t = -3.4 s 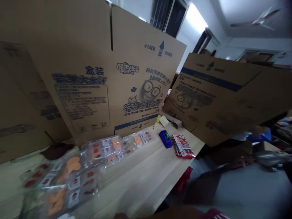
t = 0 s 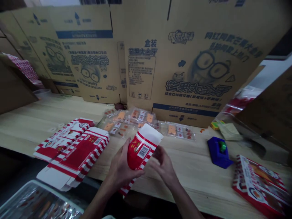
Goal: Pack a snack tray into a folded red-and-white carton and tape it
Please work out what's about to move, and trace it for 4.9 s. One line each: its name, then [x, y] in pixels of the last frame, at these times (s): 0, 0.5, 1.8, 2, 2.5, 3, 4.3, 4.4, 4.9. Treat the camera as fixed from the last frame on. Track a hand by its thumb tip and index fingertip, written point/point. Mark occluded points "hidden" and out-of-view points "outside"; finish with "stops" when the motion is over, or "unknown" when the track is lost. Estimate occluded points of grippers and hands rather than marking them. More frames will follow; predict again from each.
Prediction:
red-and-white striped carton: [139, 155] [143, 166] [147, 192] [148, 194] [149, 197] [148, 200] stops
left hand: [141, 168]/[128, 138] [140, 159]/[137, 152] [139, 168]/[136, 154] [139, 163]/[140, 161] [140, 161]/[141, 158] [141, 166]/[140, 169] [142, 167]/[139, 170] [142, 167]/[142, 169] [143, 171]/[145, 167]
right hand: [149, 160]/[153, 146] [152, 161]/[150, 158] [159, 164]/[160, 155] [162, 164]/[159, 163] [159, 164]/[159, 163] [157, 168]/[158, 170] [157, 167]/[160, 169] [157, 166]/[160, 170] [161, 169]/[161, 169]

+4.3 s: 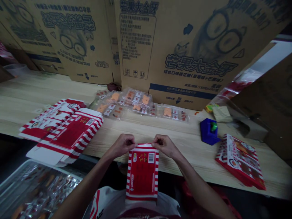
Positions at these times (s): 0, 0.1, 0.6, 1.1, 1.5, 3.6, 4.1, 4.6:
red-and-white striped carton: [143, 172] [142, 173] [143, 174] [142, 176] [141, 168] [140, 157] [148, 162] [144, 173]
blue tape dispenser: [209, 131] [209, 131] [209, 131] [209, 131] [209, 131] hidden [198, 126] [198, 126]
left hand: [137, 145]/[133, 148] [136, 146]/[136, 147] [138, 148]/[139, 145] [136, 150]/[138, 148] [132, 148]/[132, 143] [141, 144]/[139, 143] [157, 136]/[154, 137] [157, 142]/[154, 142]
right hand: [152, 145]/[155, 147] [152, 145]/[154, 147] [155, 147]/[156, 146] [154, 153]/[155, 153] [189, 146]/[191, 141] unknown

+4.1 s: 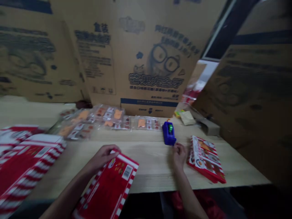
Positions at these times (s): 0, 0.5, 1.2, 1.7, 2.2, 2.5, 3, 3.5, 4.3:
red-and-white striped carton: [109, 189] [101, 206] [95, 192] [101, 175] [99, 180] [96, 172] [101, 170] [103, 171] [103, 172]
clear-wrapped snack tray: [147, 123] [147, 123] [147, 123] [147, 124] [146, 122] [142, 150] [142, 160] [136, 165] hidden
left hand: [120, 153]/[119, 155] [119, 161]/[119, 161] [96, 156]/[98, 155] [89, 185]/[93, 164] [89, 205]/[109, 162] [99, 188]/[103, 155] [110, 185]/[109, 153] [108, 194]/[112, 157] [112, 171]/[96, 152]
right hand: [174, 145]/[174, 147] [121, 168]/[127, 165] [115, 157]/[115, 161] [139, 115]/[140, 114] [144, 113]/[142, 114] [140, 131]/[137, 129] [129, 155]/[124, 155] [141, 150]/[139, 146] [123, 165]/[133, 164]

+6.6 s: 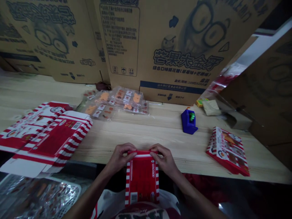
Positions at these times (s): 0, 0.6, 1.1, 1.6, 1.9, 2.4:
red-and-white striped carton: [142, 178] [144, 169] [145, 172] [147, 176] [147, 181] [148, 185]
left hand: [137, 153]/[138, 154] [139, 150]/[138, 152] [142, 151]/[138, 154] [145, 151]/[142, 154] [145, 153]/[143, 155] [146, 156]/[146, 158]
right hand: [152, 152]/[152, 155] [198, 124]/[196, 126] [195, 123]/[195, 124] unknown

